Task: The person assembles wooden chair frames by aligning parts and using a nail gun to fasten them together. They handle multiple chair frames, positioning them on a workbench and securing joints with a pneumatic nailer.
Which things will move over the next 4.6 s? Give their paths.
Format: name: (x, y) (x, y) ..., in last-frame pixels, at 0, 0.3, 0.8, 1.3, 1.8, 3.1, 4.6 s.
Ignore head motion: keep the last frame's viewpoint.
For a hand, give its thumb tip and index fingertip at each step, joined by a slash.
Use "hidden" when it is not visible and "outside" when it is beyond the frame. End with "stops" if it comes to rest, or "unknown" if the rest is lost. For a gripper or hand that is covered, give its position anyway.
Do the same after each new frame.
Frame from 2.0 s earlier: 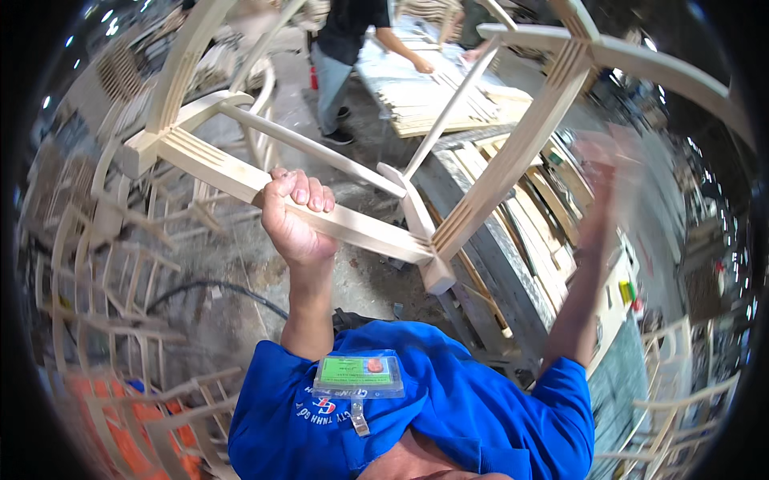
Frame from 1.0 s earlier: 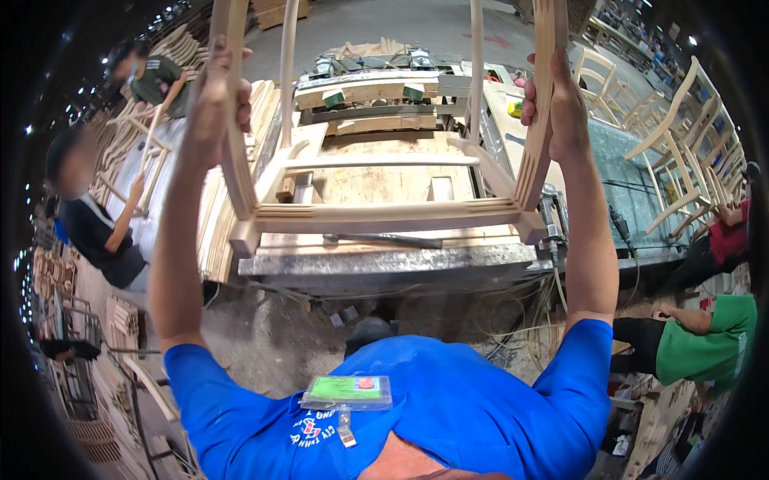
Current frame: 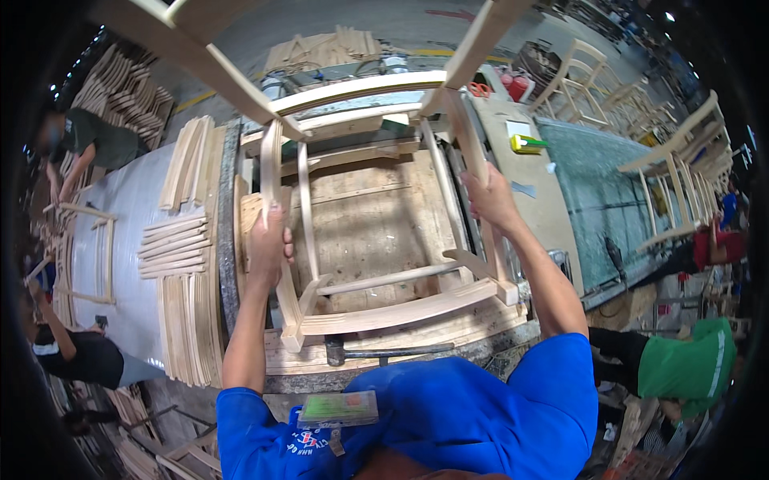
wooden chair frame: (375, 180) (371, 178) (364, 172) (355, 193) (353, 212) (356, 207) (355, 201)
left hand: (274, 205)/(286, 213) (293, 196)/(292, 208) (310, 208)/(309, 217) (300, 230)/(281, 204) (294, 250)/(279, 226) (297, 243)/(278, 221) (298, 221)/(270, 204)
right hand: (464, 174)/(468, 178) (453, 164)/(459, 169) (423, 182)/(427, 185) (424, 216)/(433, 205) (421, 220)/(428, 212) (414, 201)/(425, 191) (413, 202)/(420, 198)

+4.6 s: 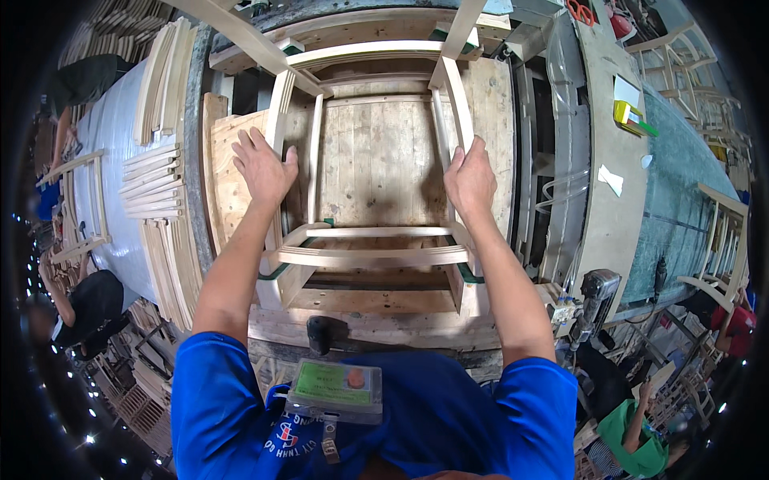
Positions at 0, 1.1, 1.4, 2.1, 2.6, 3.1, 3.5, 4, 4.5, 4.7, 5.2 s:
wooden chair frame: (373, 132) (373, 136) (372, 135) (374, 132) (373, 131) (376, 132) (377, 135) (375, 134) (389, 91) (395, 75) (398, 84)
left hand: (289, 151)/(251, 129) (289, 120)/(261, 97) (286, 120)/(261, 96) (286, 123)/(265, 93) (285, 121)/(257, 96) (286, 119)/(247, 100) (286, 120)/(246, 101) (288, 119)/(248, 99) (292, 164)/(252, 147) (295, 162)/(260, 145) (294, 163)/(262, 147)
right hand: (461, 151)/(472, 144) (610, 299)/(604, 289) (613, 297)/(609, 296) (470, 187)/(465, 195) (541, 241)/(553, 229) (585, 312)/(588, 323) (585, 313)/(587, 323) (585, 311)/(588, 320) (579, 304)/(598, 304) (588, 313)/(605, 313) (544, 348)/(554, 336)

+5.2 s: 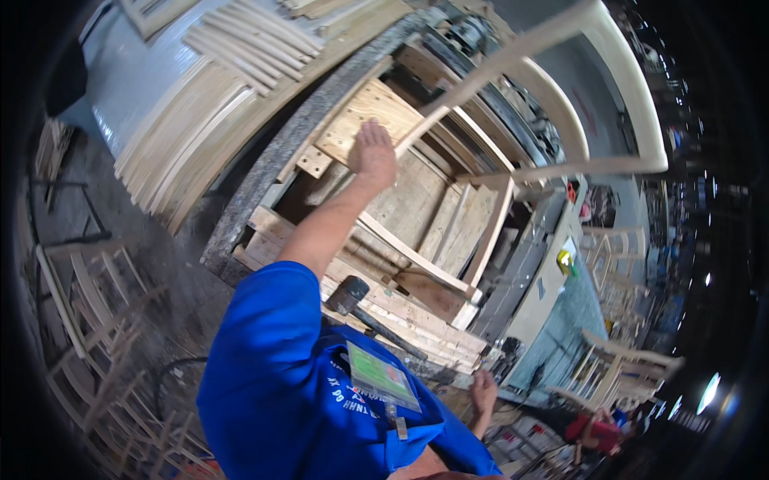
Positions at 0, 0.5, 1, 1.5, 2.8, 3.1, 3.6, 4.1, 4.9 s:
wooden chair frame: (475, 168) (503, 130) stops
gray pneumatic nail gun: (508, 355) (496, 347) (543, 347) (509, 265) (480, 268) (470, 262) (470, 231) (487, 176) (483, 184)
left hand: (391, 157)/(379, 125) (414, 227)/(401, 207) (483, 306)/(479, 289) (509, 301)/(499, 308) (489, 294)/(492, 305) (487, 286)/(497, 296) (457, 220)/(471, 230) (472, 160)/(480, 165) (453, 162)/(462, 179)
right hand: (477, 371)/(480, 367) (483, 361)/(498, 354) (544, 347)/(541, 354) (517, 265)/(511, 265) (481, 244)/(477, 265) (466, 242)/(465, 261) (473, 235)/(480, 234) (474, 183)/(480, 176) (483, 204)/(486, 183)

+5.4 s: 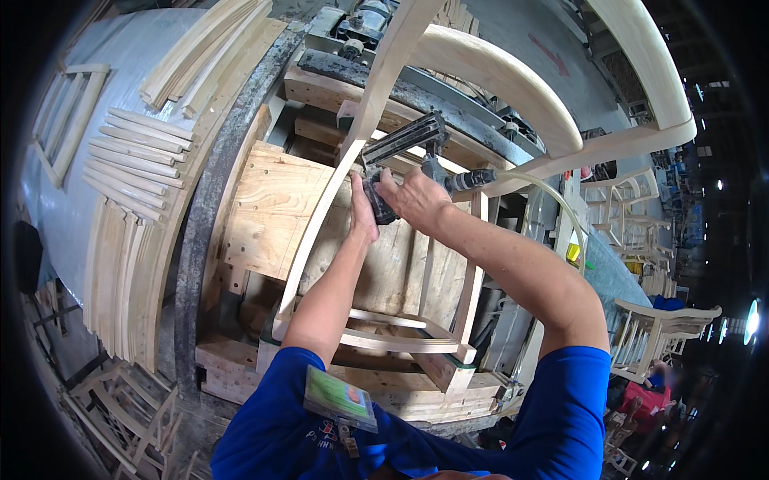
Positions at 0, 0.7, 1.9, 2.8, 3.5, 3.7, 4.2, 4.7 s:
gray pneumatic nail gun: (402, 162) (405, 175) (340, 311) (351, 219) (346, 210) (345, 211) (344, 249) (320, 279)
left hand: (350, 169)/(383, 170) (343, 176)/(379, 178) (329, 327)/(336, 329) (330, 192)/(314, 159) (331, 191)/(317, 159) (330, 190)/(316, 159) (332, 189)/(321, 159) (334, 189)/(323, 158)
right hand: (408, 202)/(393, 184) (409, 211)/(393, 189) (363, 278)/(343, 287) (350, 210)/(345, 222) (346, 199)/(340, 211) (345, 197)/(339, 210) (343, 243)/(360, 233) (319, 275)/(326, 253)

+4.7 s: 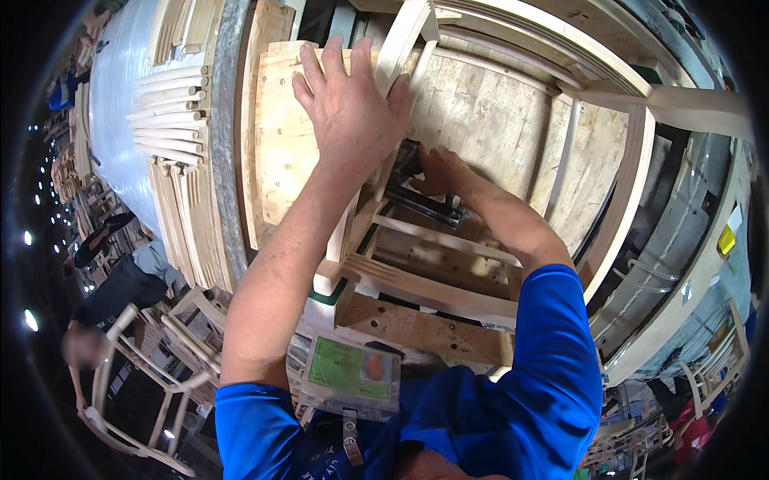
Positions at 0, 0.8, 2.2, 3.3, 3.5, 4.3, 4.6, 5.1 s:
gray pneumatic nail gun: (417, 186) (490, 161) (506, 158) (529, 195) (525, 212) (655, 388) (637, 373) (633, 381)
left hand: (398, 81)/(366, 40) (392, 83)/(363, 40) (396, 78)/(367, 37) (408, 74)/(375, 28) (391, 82)/(366, 36) (398, 69)/(363, 22) (396, 69)/(362, 22) (395, 74)/(355, 24)
right hand: (414, 182)/(426, 152) (488, 146)/(474, 157) (504, 146)/(510, 141) (512, 194)/(509, 179) (517, 214)/(518, 198) (647, 381)/(656, 383) (622, 368)/(632, 369) (602, 384)/(594, 374)

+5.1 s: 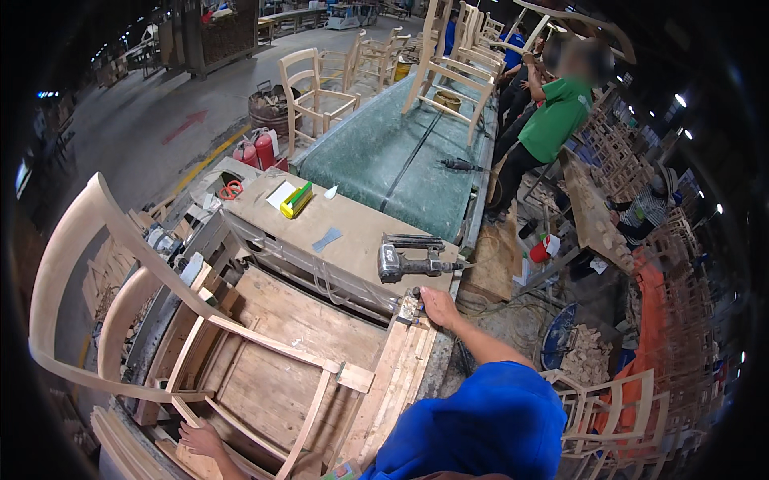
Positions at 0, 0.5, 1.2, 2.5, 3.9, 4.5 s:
wooden chair frame: (204, 360) (204, 360) (209, 359) (162, 340) (478, 129) (445, 112)
left hand: (198, 418)/(175, 419) (200, 422)/(173, 423) (230, 448)/(198, 438) (187, 464)/(193, 467) (488, 209)/(475, 234) (444, 143)/(447, 161)
right hand: (421, 289)/(422, 296) (402, 286)/(407, 275) (280, 353)/(273, 341) (308, 330)/(288, 304) (578, 205)/(571, 199) (524, 166)/(525, 163)

